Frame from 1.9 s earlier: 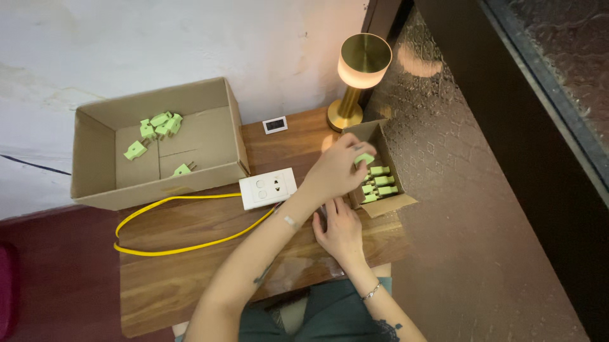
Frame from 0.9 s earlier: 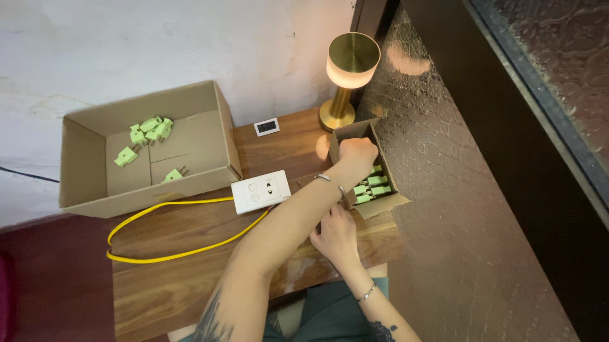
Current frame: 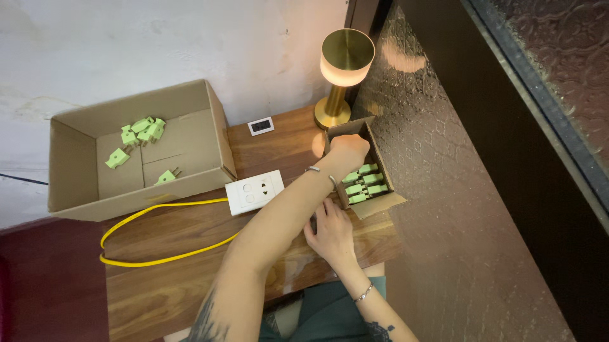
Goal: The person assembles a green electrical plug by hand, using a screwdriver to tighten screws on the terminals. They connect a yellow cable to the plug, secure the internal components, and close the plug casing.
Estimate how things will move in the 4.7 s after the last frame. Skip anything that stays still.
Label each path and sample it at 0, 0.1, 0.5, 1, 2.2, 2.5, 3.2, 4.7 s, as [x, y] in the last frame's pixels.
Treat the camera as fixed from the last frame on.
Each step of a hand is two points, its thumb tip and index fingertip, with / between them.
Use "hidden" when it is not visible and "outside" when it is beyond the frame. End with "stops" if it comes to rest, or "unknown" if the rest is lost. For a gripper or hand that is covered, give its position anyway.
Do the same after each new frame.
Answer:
left hand: [350, 158]/[352, 160] [351, 156]/[352, 159] [353, 169]/[353, 173] [352, 175]/[353, 173] [356, 160]/[357, 168] [356, 162]/[357, 169] [360, 167]/[360, 168] [141, 157]/[127, 143]

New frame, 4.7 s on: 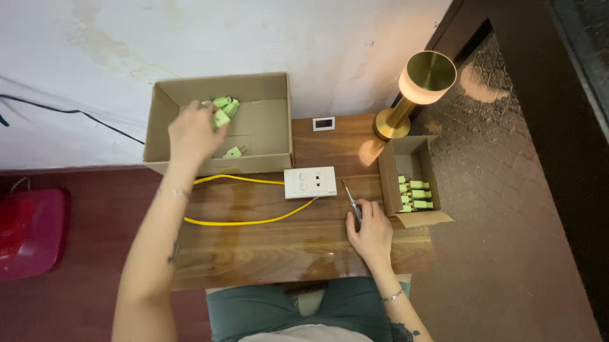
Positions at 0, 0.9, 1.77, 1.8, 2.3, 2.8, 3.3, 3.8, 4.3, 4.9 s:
clear-handled screwdriver: [354, 204] [355, 204] [355, 204] [355, 204] [355, 204] [358, 207] [355, 215] [352, 211] [344, 208] [341, 205]
left hand: [224, 129]/[215, 114] [331, 228]/[323, 215] stops
right hand: [350, 215]/[357, 204] [351, 216]/[358, 204] [359, 215]/[363, 205] [359, 215]/[363, 206] [355, 214]/[363, 206] [359, 214]/[362, 211] [362, 218]/[363, 214] [349, 209]/[354, 208] [334, 206]/[345, 203] [331, 202]/[340, 199]

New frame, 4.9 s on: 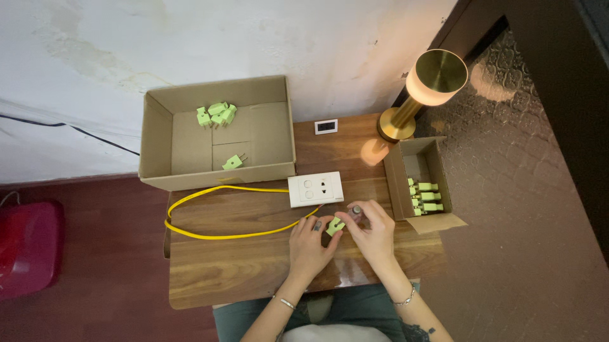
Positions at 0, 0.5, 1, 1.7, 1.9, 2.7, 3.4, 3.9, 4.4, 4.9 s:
right hand: [339, 212]/[348, 209] [336, 214]/[343, 210] [334, 223]/[334, 216] [345, 222]/[347, 211] [343, 224]/[342, 209] [341, 230]/[340, 213] [351, 224]/[340, 221] [342, 226]/[346, 219] [349, 221]/[341, 217] [340, 229]/[343, 216]

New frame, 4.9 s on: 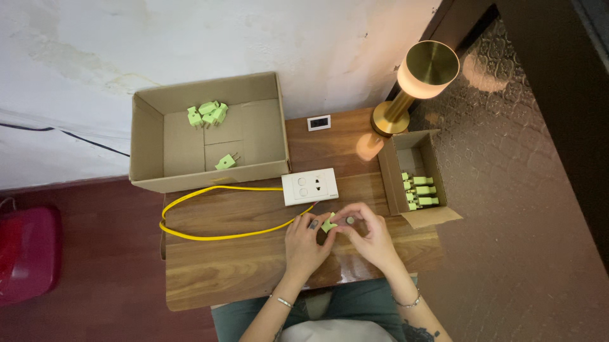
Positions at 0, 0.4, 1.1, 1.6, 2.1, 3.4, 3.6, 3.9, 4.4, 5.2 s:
right hand: [335, 227]/[338, 213] [339, 222]/[346, 214] [339, 220]/[344, 212] [336, 220]/[338, 213] [347, 217]/[340, 196] [337, 224]/[344, 214] [337, 222]/[339, 214] [346, 218]/[337, 214] [336, 221]/[337, 213] [336, 222]/[337, 214]

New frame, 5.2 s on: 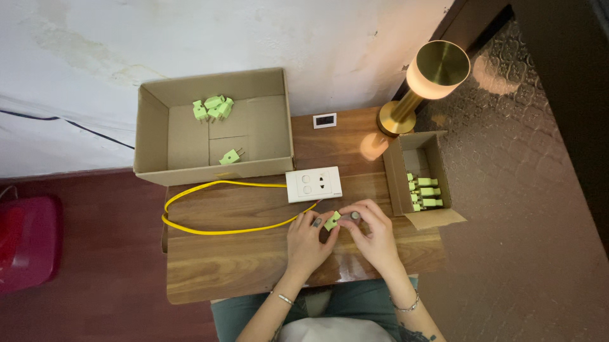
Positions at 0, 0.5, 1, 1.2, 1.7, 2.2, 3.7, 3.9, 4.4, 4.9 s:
right hand: [339, 220]/[340, 212] [345, 221]/[338, 203] [342, 221]/[343, 212] [341, 220]/[342, 212] [350, 214]/[339, 202] [342, 223]/[343, 213] [342, 226]/[342, 204] [339, 225]/[344, 215] [347, 220]/[337, 212] [340, 224]/[345, 214]

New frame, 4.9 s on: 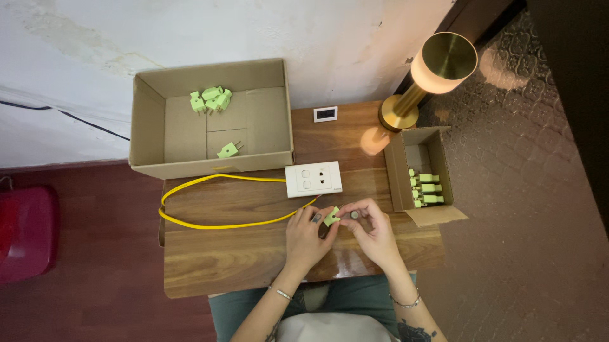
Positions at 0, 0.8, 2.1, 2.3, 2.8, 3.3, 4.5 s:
right hand: [340, 220]/[345, 210] [347, 210]/[345, 199] [338, 220]/[342, 213] [341, 218]/[338, 212] [351, 211]/[339, 203] [340, 215]/[344, 206] [341, 217]/[341, 208]

